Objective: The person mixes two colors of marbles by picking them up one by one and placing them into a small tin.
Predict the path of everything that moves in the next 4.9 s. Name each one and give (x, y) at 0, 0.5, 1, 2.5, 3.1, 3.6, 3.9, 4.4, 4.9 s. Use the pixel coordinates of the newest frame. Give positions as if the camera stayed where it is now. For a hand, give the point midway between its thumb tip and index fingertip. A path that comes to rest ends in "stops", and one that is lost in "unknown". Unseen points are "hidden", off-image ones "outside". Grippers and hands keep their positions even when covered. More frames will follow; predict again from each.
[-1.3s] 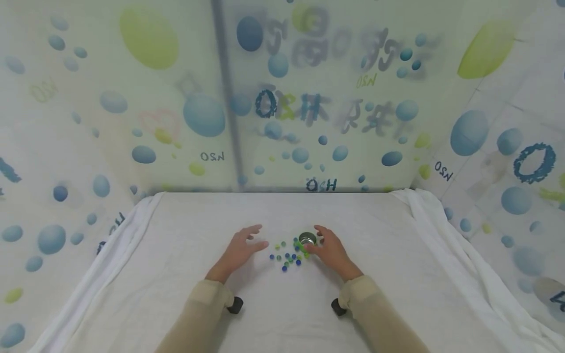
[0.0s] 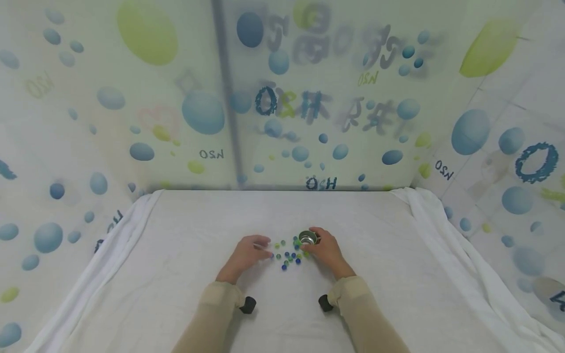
blue glass marble: (272, 256) (272, 256) (272, 255) (283, 230) (289, 227) (294, 227) (298, 227) (302, 229) hidden
left hand: (266, 249) (267, 255) (267, 255) (279, 231) (285, 228) (291, 227) (294, 227) stops

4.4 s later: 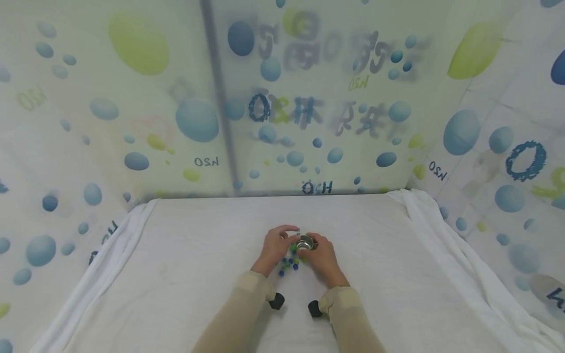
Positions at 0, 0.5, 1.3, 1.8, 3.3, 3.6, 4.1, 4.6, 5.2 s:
green glass marble: (275, 262) (275, 262) (275, 262) (275, 262) (275, 262) (275, 260) (276, 257) (276, 249) (277, 240)
left hand: (294, 233) (291, 233) (284, 236) (276, 247) (271, 262) (270, 261) (271, 259) (272, 252) (272, 240)

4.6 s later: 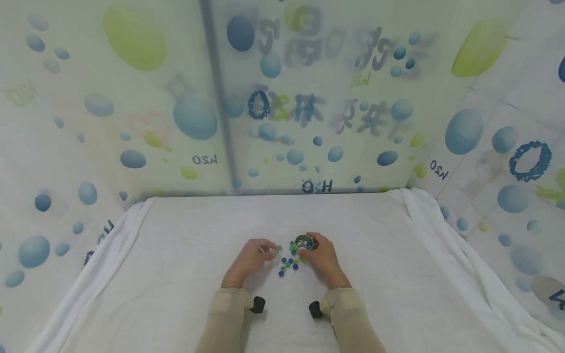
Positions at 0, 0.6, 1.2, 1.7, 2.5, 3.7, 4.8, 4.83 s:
green glass marble: (275, 249) (277, 240) (279, 233) (285, 232) (293, 235) hidden hidden hidden
left hand: (272, 252) (272, 240) (274, 233) (282, 232) (289, 233) (293, 234) (280, 233) (279, 233)

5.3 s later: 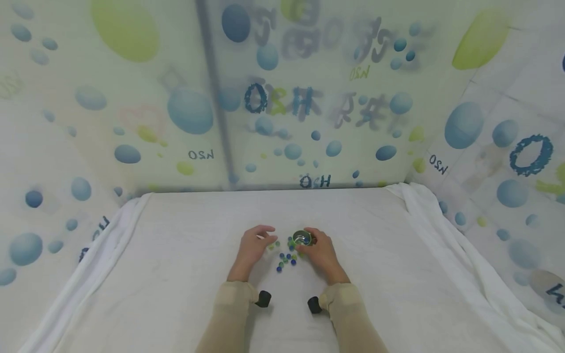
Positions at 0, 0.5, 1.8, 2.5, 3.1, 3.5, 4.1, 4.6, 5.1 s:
yellow-green glass marble: (271, 247) hidden (271, 246) (271, 245) (271, 244) (271, 244) (273, 242) (277, 235) (285, 229)
left hand: (270, 234) (269, 240) (267, 247) (266, 246) (267, 246) (267, 245) (269, 242) (272, 235) (279, 228)

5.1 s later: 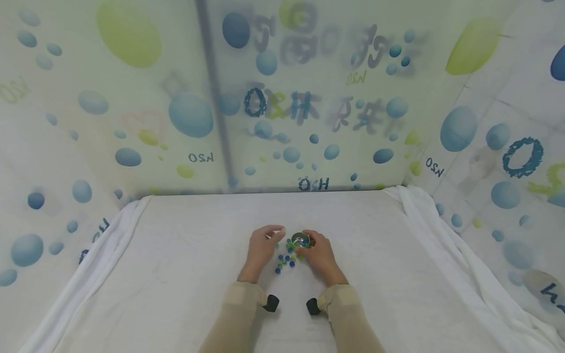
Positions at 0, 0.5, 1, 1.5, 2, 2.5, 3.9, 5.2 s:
left hand: (278, 230) (284, 229) (288, 231) (290, 232) (287, 232) (279, 229) (271, 240) (271, 245)

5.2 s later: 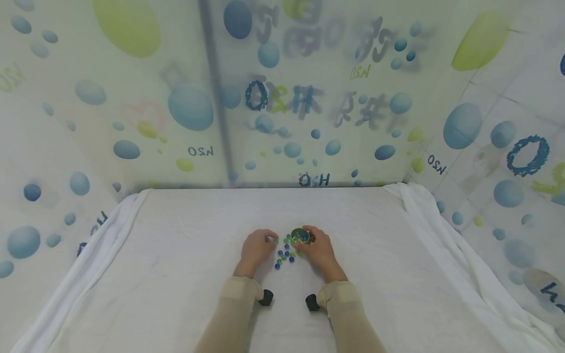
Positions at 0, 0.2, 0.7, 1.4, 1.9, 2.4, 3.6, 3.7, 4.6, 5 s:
green glass marble: (275, 240) (275, 240) (276, 239) (279, 235) (281, 231) (283, 229) (294, 227) hidden hidden hidden
left hand: (271, 241) (271, 241) (271, 239) (275, 236) (276, 232) (279, 229) (290, 227) (290, 226) (284, 227) (284, 231)

